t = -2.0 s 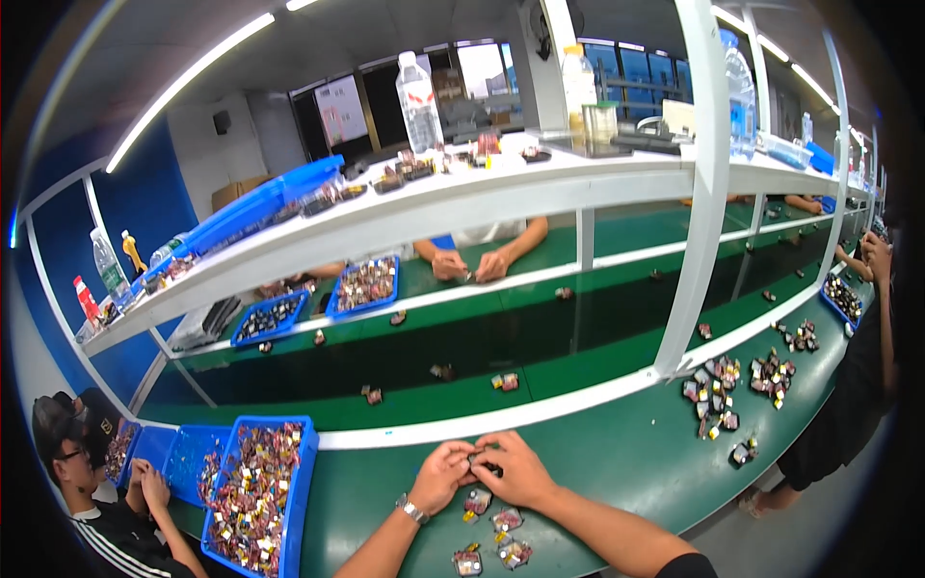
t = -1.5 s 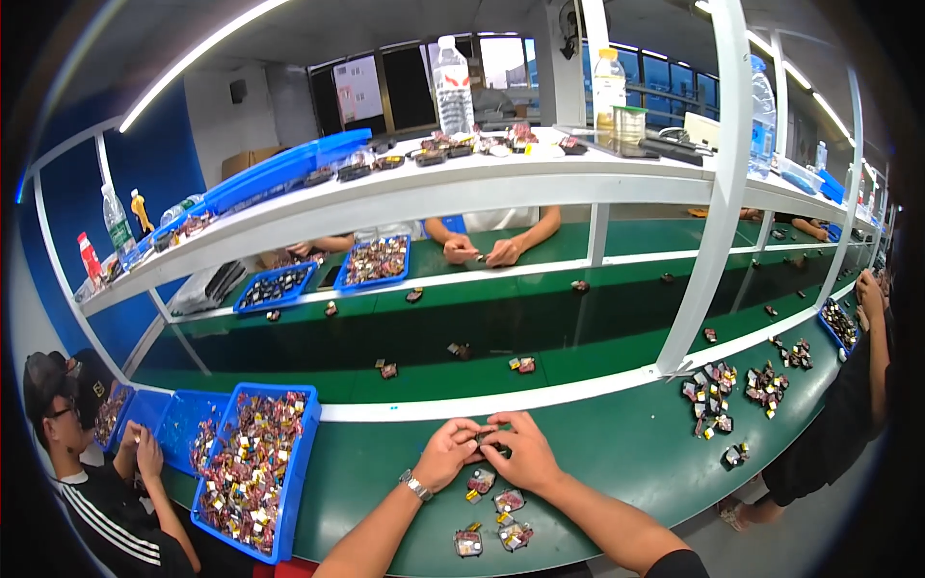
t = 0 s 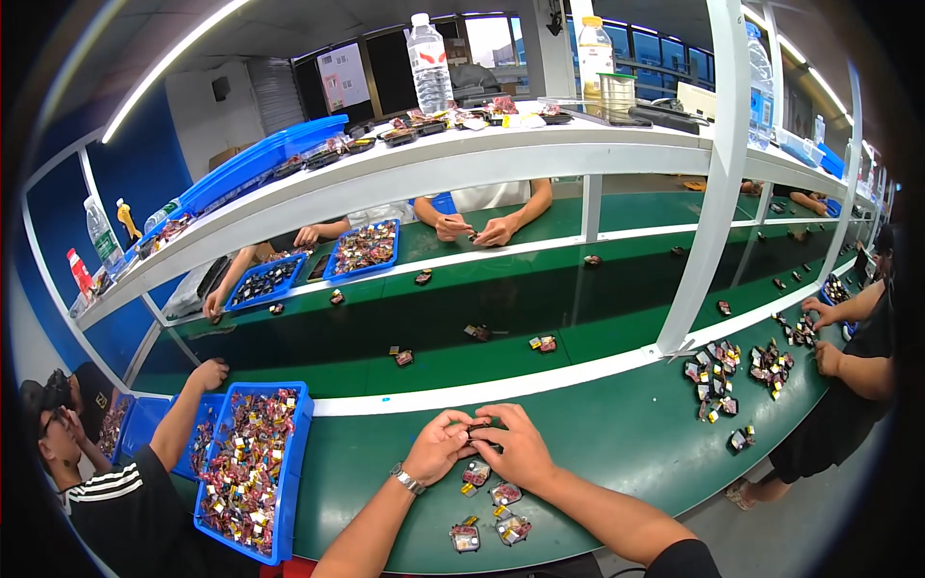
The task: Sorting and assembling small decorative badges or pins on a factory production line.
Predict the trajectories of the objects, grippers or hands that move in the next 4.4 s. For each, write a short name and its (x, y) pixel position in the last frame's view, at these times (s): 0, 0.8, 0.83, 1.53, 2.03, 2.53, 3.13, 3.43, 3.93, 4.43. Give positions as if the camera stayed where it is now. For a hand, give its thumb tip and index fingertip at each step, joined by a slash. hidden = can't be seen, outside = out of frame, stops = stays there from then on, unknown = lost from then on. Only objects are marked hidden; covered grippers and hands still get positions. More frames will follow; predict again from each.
small black casing with battery and wires: (476, 432) (474, 423) (473, 422) (481, 421) (477, 421) (485, 422) (503, 416) (508, 414) (507, 418) (562, 341)
right hand: (479, 443)/(475, 434) (479, 442)/(473, 430) (480, 442)/(473, 429) (480, 437)/(476, 429) (482, 437)/(480, 426) (483, 436)/(481, 426) (481, 430)/(483, 422) (480, 430)/(483, 422) (480, 428)/(486, 422) (558, 338)/(564, 334)

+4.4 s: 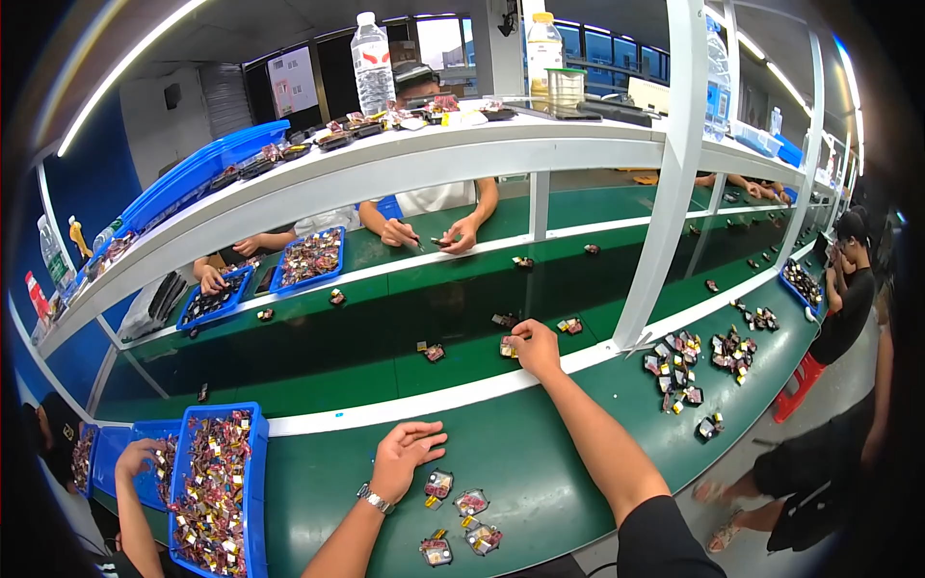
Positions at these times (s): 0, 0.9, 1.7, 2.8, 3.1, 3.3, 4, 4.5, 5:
small black casing with battery and wires: (504, 319) (504, 319) (419, 447) hidden hidden hidden hidden hidden hidden
small black casing with battery and wires: (432, 351) (432, 351) (432, 351) (419, 477) (403, 462) (407, 458) (416, 457) stops
right hand: (508, 341)/(514, 337) (484, 415)/(476, 389) (453, 439)/(444, 422) (446, 470)/(425, 436) (439, 457)/(421, 438) (439, 456)/(429, 446) stops

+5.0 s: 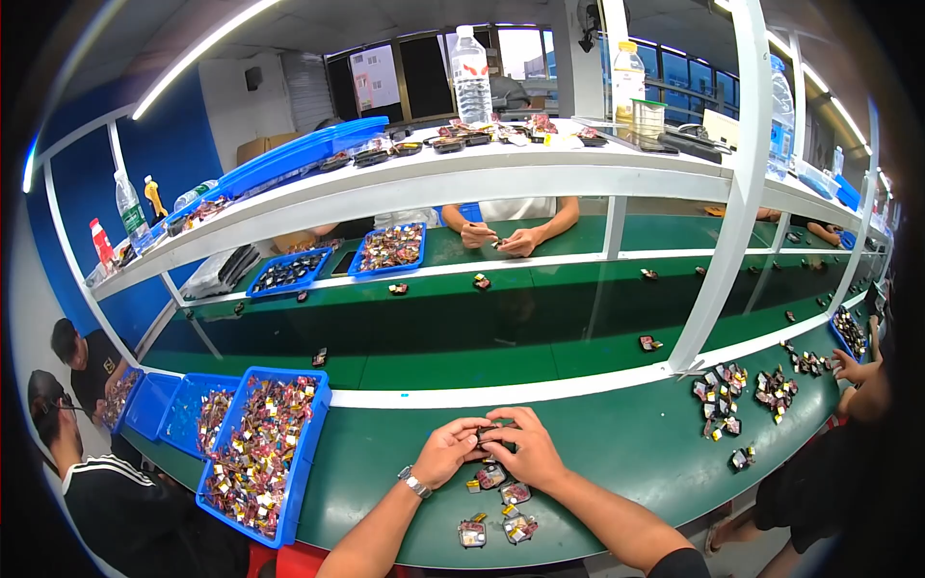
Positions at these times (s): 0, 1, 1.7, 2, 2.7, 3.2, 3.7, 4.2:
left hand: (476, 437)/(487, 423) (476, 438)/(481, 424) (471, 437)/(476, 424) (493, 434)/(502, 419) (478, 437)/(487, 424) (467, 441)/(472, 425) (456, 432)/(456, 415) (460, 431)/(464, 415)
right hand: (490, 446)/(487, 438) (489, 445)/(486, 434) (486, 445)/(482, 435) (505, 443)/(497, 434) (497, 444)/(492, 434) (487, 448)/(482, 437) (470, 444)/(470, 436) (475, 443)/(470, 442)

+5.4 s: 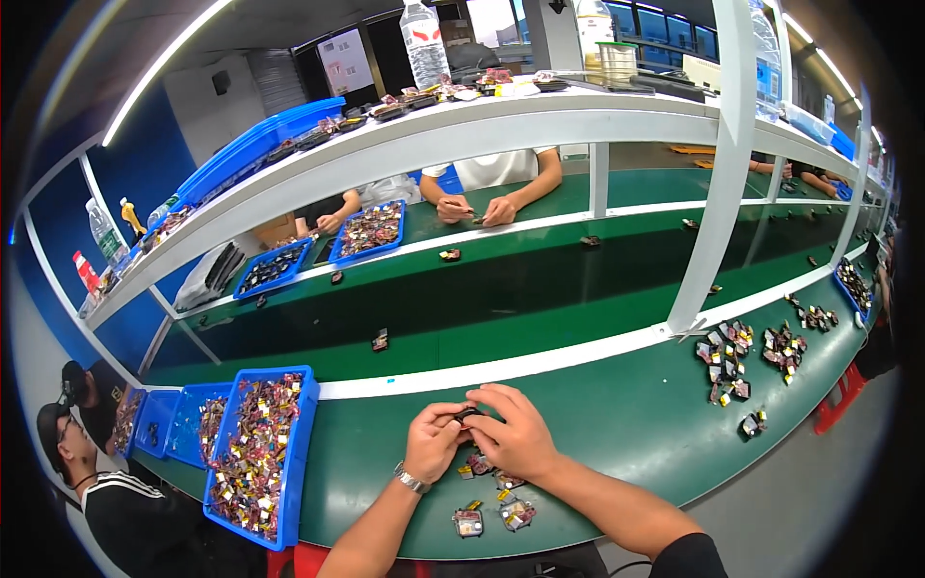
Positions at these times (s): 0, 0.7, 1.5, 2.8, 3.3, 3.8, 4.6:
small black casing with battery and wires: (467, 416) (468, 418) (474, 414) (515, 329) (538, 328) stops
small black casing with battery and wires: (380, 341) (380, 341) (380, 341) (380, 341) (395, 343) (389, 474) (373, 459)
left hand: (456, 423)/(458, 406) (465, 421)/(470, 404) (463, 419)/(468, 401) (442, 393)/(444, 380) (452, 387)/(455, 381) (469, 405)/(490, 402) (476, 408)/(482, 394)
right hand: (478, 430)/(473, 420) (478, 430)/(471, 420) (485, 424)/(480, 414) (523, 333)/(524, 325) (452, 333)/(465, 315) (496, 425)/(481, 394) (493, 412)/(485, 398)

